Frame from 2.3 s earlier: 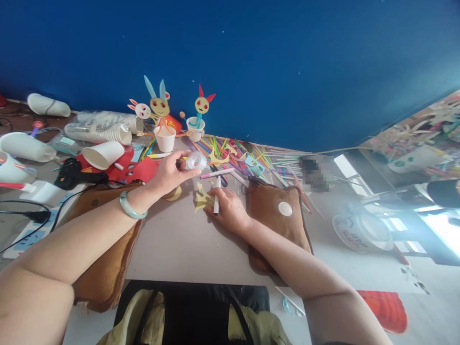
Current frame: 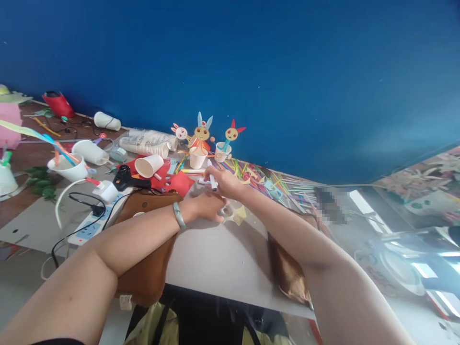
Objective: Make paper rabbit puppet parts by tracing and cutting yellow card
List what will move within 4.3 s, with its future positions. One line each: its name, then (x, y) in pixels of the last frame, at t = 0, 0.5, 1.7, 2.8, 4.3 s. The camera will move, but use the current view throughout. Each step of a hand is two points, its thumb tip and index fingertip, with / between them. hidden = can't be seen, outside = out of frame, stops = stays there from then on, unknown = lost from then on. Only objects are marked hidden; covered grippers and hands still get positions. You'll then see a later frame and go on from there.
small clear plastic cup: (226, 210) (229, 212) hidden (224, 204) (222, 196)
white marker pen: (212, 177) hidden (267, 224) (246, 224) (242, 219)
red card scrap with cut-outs: (181, 183) (179, 184) (236, 210) (226, 225) (224, 225)
left hand: (221, 217)/(225, 208) (227, 226)/(231, 204) (227, 209)/(229, 203) (228, 211)/(225, 201) (226, 205)/(226, 190)
right hand: (208, 185)/(205, 179) (183, 196)/(177, 178) (255, 227)/(250, 225) (244, 240)/(237, 223) (232, 231)/(235, 222)

